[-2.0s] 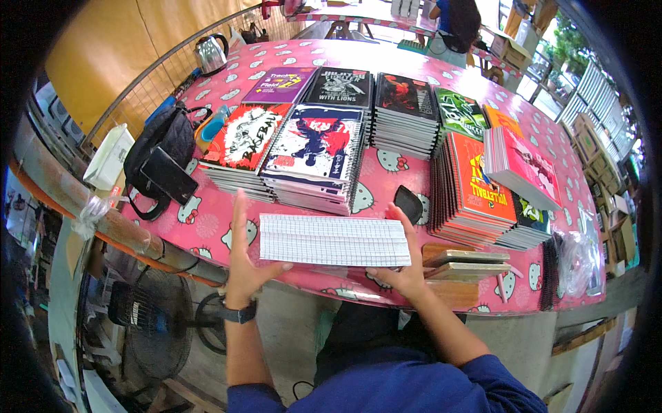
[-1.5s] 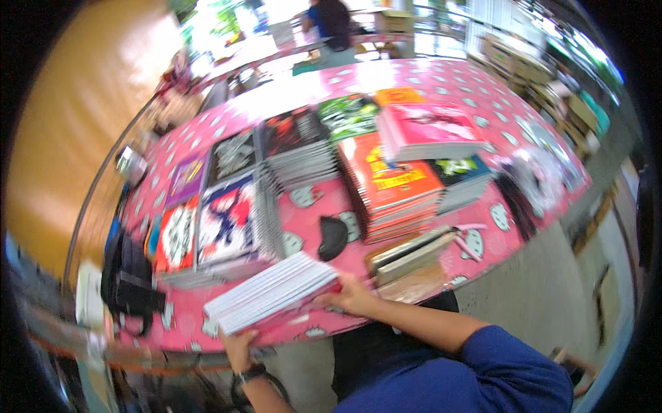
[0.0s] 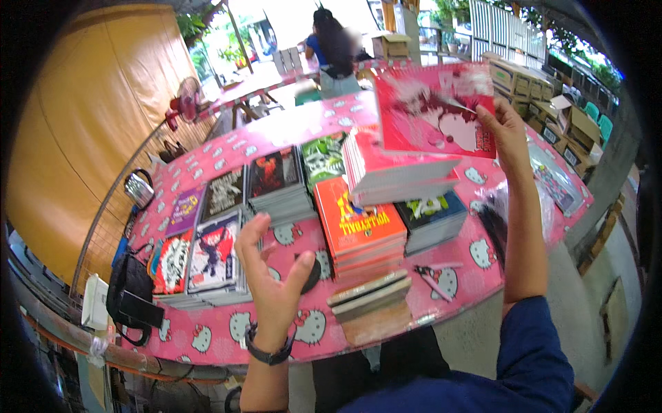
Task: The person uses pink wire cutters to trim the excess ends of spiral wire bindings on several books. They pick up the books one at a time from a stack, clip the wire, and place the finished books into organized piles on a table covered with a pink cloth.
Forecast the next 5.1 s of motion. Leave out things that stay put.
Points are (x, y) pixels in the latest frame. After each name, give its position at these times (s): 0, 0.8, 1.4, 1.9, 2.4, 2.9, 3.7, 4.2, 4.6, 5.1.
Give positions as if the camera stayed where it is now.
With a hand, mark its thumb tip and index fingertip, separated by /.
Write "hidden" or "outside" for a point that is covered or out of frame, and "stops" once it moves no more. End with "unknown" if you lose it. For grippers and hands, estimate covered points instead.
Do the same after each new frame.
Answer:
single pink notebook: (434, 109) (369, 284) (318, 314) (321, 316) (314, 319) (312, 322) (326, 309) stops
clear plastic bag of coils: (507, 204) (507, 204) (507, 204) (527, 205) (517, 197) (488, 180) stops
black spiral binding coil: hidden hidden hidden hidden hidden hidden (405, 312) (394, 320) (411, 328) (393, 324)
black rubber pad: (309, 273) (309, 273) (309, 273) (309, 273) (309, 273) (309, 273) (309, 273) (309, 273) (309, 273) (292, 276)
wooden slotted book stand: (371, 307) (371, 307) (371, 307) (371, 307) (371, 307) (371, 307) (371, 307) (371, 307) (315, 322) (311, 331)
left hand: (309, 251)/(266, 217) (332, 312)/(314, 291) (270, 286)/(264, 275) (267, 293)/(276, 288) (267, 296)/(273, 291) (254, 300)/(268, 294) (384, 322)/(371, 300) (388, 319)/(378, 301) (386, 326)/(382, 318) (382, 327)/(380, 314)
right hand: (479, 107)/(476, 104) (416, 283)/(418, 249) (490, 237)/(495, 231) (508, 215)/(506, 210) (505, 192)/(499, 179) (514, 142)/(513, 135) (402, 317)/(394, 306) (401, 323)/(394, 312) (373, 279)/(355, 261) (312, 289)/(295, 265)

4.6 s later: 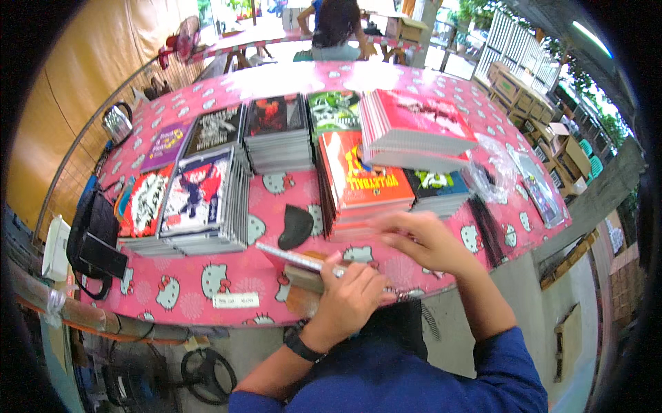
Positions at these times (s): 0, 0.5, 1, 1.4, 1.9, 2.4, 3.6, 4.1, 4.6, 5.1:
single pink notebook: (321, 267) (325, 270) (327, 262) (322, 265) (333, 271) (326, 266) (341, 265) (344, 267) (351, 268) (344, 269)
black spiral binding coil: (414, 299) (397, 293) (421, 292) (417, 291) (414, 295) (401, 289) (369, 271) (358, 266) (356, 266) (346, 268)
black rubber pad: (296, 226) (277, 227) (416, 257) (389, 264) (386, 255) (388, 267) (345, 237) (338, 229) (387, 241) (387, 251)
wooden slotted book stand: (308, 282) (305, 290) (310, 283) (339, 295) (342, 294) (333, 288) (334, 291) (334, 292) (335, 291) (340, 290)
left hand: (387, 294)/(385, 285) (385, 295)/(385, 280) (393, 285)/(386, 269) (358, 285)/(354, 270) (349, 281)/(340, 240) (329, 265)/(279, 227) (304, 250)/(275, 222) (307, 251)/(280, 224) (308, 261)/(299, 242) (305, 284)/(286, 272)
right hand: (385, 240)/(371, 216) (297, 245)/(280, 216) (445, 257)/(410, 259) (401, 267)/(384, 260) (412, 260)/(379, 251) (411, 269)/(378, 261) (355, 240)/(345, 234) (340, 230)/(324, 231) (401, 255)/(385, 236) (433, 224)/(438, 196)

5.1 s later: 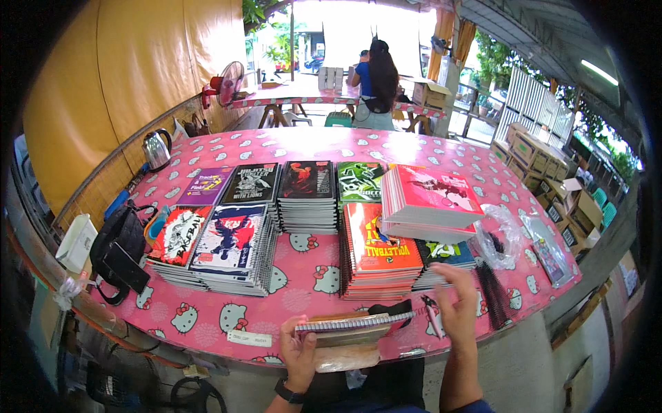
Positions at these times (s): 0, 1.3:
single pink notebook: (352, 324) (205, 325)
black spiral binding coil: (354, 323) (227, 360)
left hand: (316, 333)/(301, 321) (151, 330)/(155, 326)
right hand: (433, 289)/(438, 265) (391, 305)/(391, 295)

